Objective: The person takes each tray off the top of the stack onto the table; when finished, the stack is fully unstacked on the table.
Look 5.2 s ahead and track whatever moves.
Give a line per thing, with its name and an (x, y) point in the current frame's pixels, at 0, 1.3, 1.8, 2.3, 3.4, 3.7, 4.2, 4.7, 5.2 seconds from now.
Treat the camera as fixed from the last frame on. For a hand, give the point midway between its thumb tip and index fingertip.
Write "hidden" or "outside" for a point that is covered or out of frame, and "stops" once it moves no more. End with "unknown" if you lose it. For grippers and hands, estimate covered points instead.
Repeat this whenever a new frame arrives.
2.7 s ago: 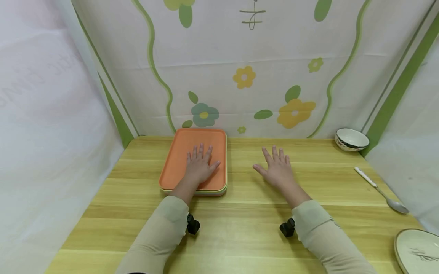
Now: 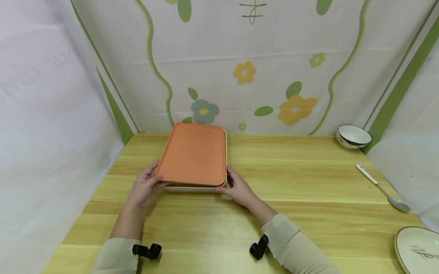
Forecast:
orange tray: (194, 153) (129, 161) hidden hidden (138, 161) stops
left hand: (158, 167) (80, 184) unknown

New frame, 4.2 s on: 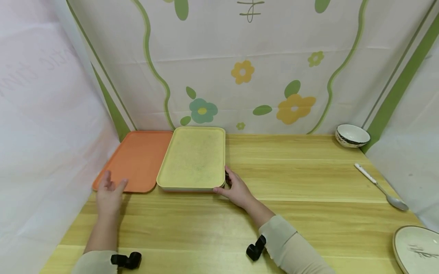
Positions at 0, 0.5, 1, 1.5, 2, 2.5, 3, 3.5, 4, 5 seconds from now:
yellow tray: (193, 157) (193, 157) (193, 157) (193, 156) (194, 153) (194, 152) (202, 147) (220, 142) (249, 144) (262, 159)
left hand: (113, 176) (157, 174) (162, 178) (161, 177) (161, 177) (161, 177) (163, 180) stops

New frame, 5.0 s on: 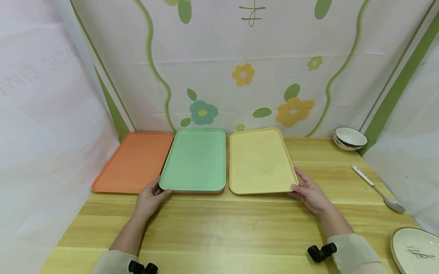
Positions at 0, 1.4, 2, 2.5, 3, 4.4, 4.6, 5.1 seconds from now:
green tray: (195, 159) (195, 159) (195, 159) (195, 159) (195, 159) (191, 158) (193, 157) (209, 148)
right hand: (294, 177) (281, 173) (247, 170) (227, 173) (220, 174) (221, 169) (226, 168) (247, 162)

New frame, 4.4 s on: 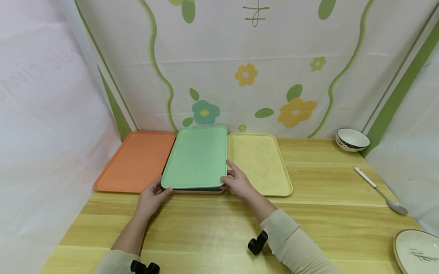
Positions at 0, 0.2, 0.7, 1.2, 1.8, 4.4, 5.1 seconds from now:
green tray: (198, 157) (201, 156) (217, 146) (247, 138) (282, 139) hidden (316, 166)
right hand: (223, 169) (228, 168) (249, 162) (280, 156) (321, 156) unknown

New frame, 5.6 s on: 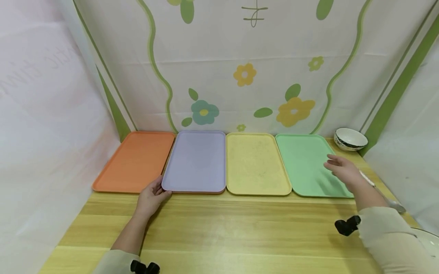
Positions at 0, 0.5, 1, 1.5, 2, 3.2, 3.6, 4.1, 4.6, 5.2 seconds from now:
lavender tray: (196, 161) (196, 161) (196, 161) (196, 161) (196, 161) (196, 158) (196, 157) (204, 155) (227, 154) (250, 160)
right hand: (329, 158) (291, 154) (257, 159) (232, 166) (224, 172) (223, 166) (224, 163) (234, 159) (260, 152) (286, 147)

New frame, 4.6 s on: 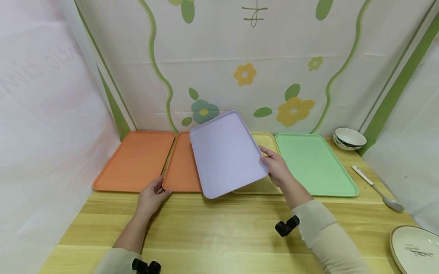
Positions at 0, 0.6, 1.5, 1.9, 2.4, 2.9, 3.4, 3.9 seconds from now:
lavender tray: (227, 154) (250, 160) (258, 195) (258, 205) (256, 217) (253, 228) (253, 235) hidden
right hand: (260, 152) (286, 146) (289, 164) (285, 172) (281, 181) (273, 189) (271, 195) unknown

